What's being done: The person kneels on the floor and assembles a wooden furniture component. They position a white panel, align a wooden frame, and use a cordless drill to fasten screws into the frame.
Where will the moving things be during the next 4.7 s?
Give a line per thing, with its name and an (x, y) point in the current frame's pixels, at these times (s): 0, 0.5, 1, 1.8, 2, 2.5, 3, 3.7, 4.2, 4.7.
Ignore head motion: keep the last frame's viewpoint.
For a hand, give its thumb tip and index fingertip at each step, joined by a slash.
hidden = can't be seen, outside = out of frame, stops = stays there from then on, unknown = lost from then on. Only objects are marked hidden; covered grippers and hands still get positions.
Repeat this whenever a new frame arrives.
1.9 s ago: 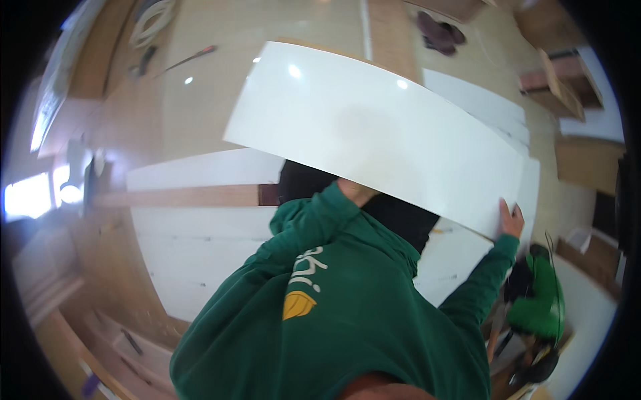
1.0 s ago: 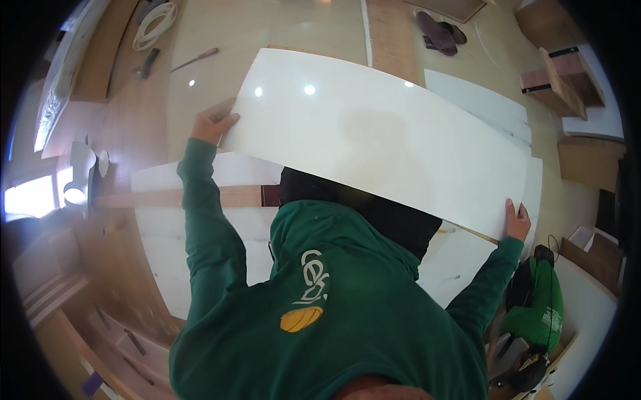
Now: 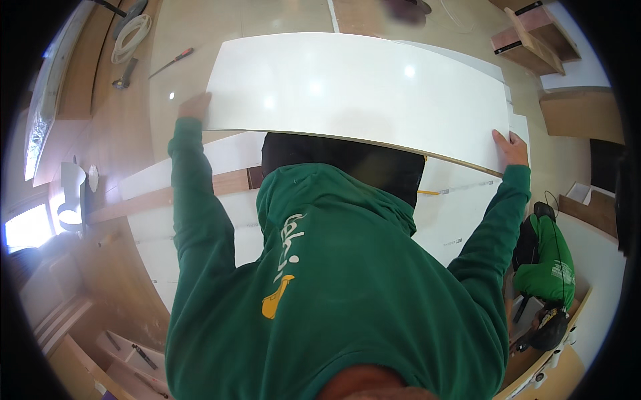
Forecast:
white laminate panel: (361, 92) (351, 85) (350, 80) (312, 55) (316, 37) (368, 51) (364, 55) (369, 45) (364, 75) (365, 76)
brown wooden board: (361, 142) (351, 136) (348, 129) hidden hidden hidden hidden hidden hidden (382, 91)
left hand: (211, 93)/(206, 92) (199, 108)/(196, 107) (202, 109)/(200, 111) (210, 92)/(201, 96) (215, 69)/(208, 71) (317, 0)/outside (344, 1)/outside (342, 1)/outside (342, 12)/(334, 5) (325, 34)/(337, 20)
right hand: (494, 131)/(499, 132) (484, 111)/(490, 110) (476, 100)/(483, 98) (415, 53)/(425, 57) (409, 46)/(416, 49) (455, 135)/(452, 152) (384, 163)/(381, 185) (367, 138)/(376, 166) (360, 152)/(371, 181) (379, 174)/(379, 179)

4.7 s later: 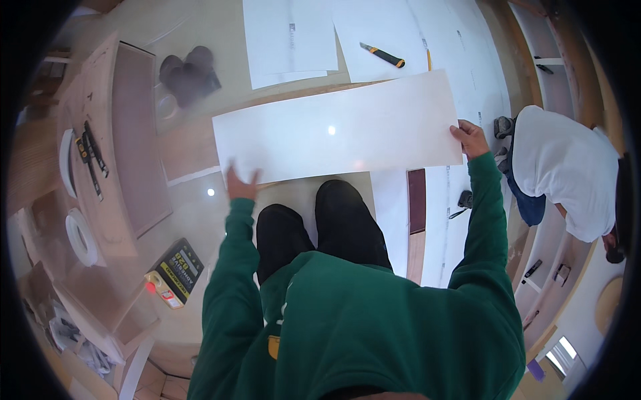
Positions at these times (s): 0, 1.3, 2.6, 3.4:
white laminate panel: (340, 130) (327, 150) (323, 122) (324, 106)
black and yellow adhesive can: (174, 274) (174, 274) (174, 274) (170, 251)
red can cap: (150, 287) (150, 287) (150, 287) (146, 259)
left hand: (258, 171)/(232, 160) (282, 185)/(284, 182) (273, 169)/(274, 176) (180, 261)/(157, 265)
right hand: (452, 131)/(449, 128) (390, 167)/(383, 162) (360, 156)/(366, 158) (396, 216)/(397, 212)

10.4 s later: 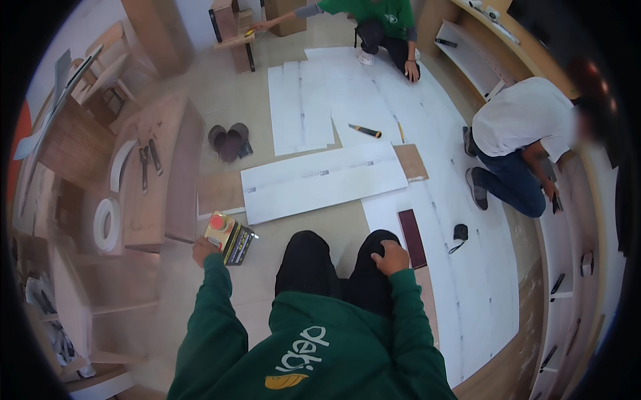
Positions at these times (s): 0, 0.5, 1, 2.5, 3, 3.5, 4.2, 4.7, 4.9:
black and yellow adhesive can: (229, 239) (231, 233) (231, 232) (228, 241) (229, 240) (231, 242) (235, 247) (242, 248) (238, 238)
red can cap: (217, 221) (227, 218) (230, 219) (214, 218) (210, 219) (209, 218) (192, 209) (198, 205) (201, 206)
left hand: (200, 236)/(203, 241) (213, 237)/(210, 235) (217, 236)/(214, 237) (204, 237)/(203, 239) (199, 237)/(197, 239) (199, 234)/(197, 237) (208, 215)/(202, 216) (214, 211)/(207, 210) (201, 227)/(195, 227)
right hand: (374, 255)/(383, 242) (397, 238)/(407, 227) (371, 259)/(378, 246) (346, 258)/(355, 244) (343, 257)/(351, 244) (344, 257)/(352, 244) (333, 255)/(336, 247) (354, 247)/(359, 241) (366, 262)/(377, 245)

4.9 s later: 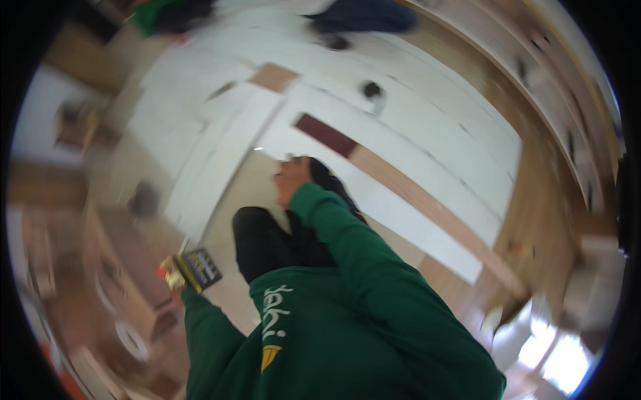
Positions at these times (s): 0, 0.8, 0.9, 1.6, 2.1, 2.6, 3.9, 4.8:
left hand: (179, 284)/(176, 288) (185, 282)/(186, 287) (187, 288)/(180, 297) (181, 290)/(182, 295) (183, 288)/(186, 289) (184, 288)/(186, 289) (128, 291)/(132, 289) (208, 246)/(208, 240)
right hand: (281, 199)/(279, 177) (280, 198)/(276, 175) (272, 201)/(271, 180) (274, 204)/(270, 181) (216, 167)/(205, 146) (75, 179)/(53, 150) (233, 386)/(222, 385) outside

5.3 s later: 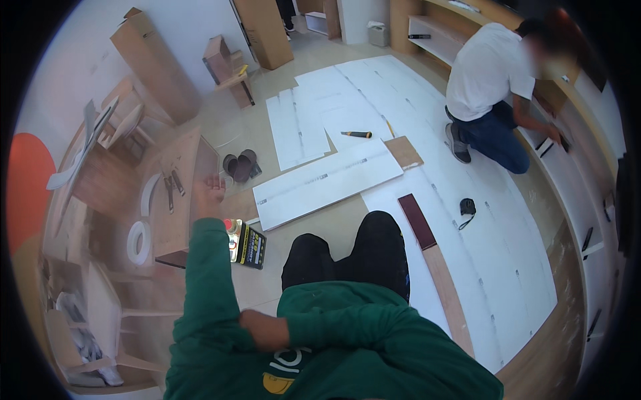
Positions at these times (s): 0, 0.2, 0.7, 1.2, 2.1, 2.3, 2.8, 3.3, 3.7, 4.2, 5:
black and yellow adhesive can: (244, 245) (244, 245) (244, 245) (244, 245) (244, 245) (244, 245) (240, 240) (224, 235) (227, 237) (224, 243) (226, 242)
red can cap: (225, 226) (225, 226) (225, 226) (225, 226) (225, 226) (225, 226) (233, 216) (240, 209) (233, 218) stops
red plastic glue spreader: hidden hidden hidden hidden hidden hidden hidden hidden hidden (300, 46) (301, 179)
left hand: (196, 175)/(205, 174) (197, 187)/(196, 184) (426, 284)/(425, 267) (422, 296)/(422, 298) (405, 312)/(402, 308) (256, 249)/(233, 242) (240, 255)/(220, 250) (228, 245)/(206, 239) (231, 244)/(205, 238) (232, 260)/(203, 262) (239, 252)/(220, 254)
right hand: (239, 357)/(223, 347) (263, 386)/(250, 388) (374, 158)/(380, 158) (442, 139)/(433, 139) (378, 117)/(380, 115) (312, 173)/(312, 170) (222, 246)/(221, 245) (241, 219)/(243, 213) (281, 153)/(284, 155) (314, 71)/(322, 53) (312, 183)/(319, 177)

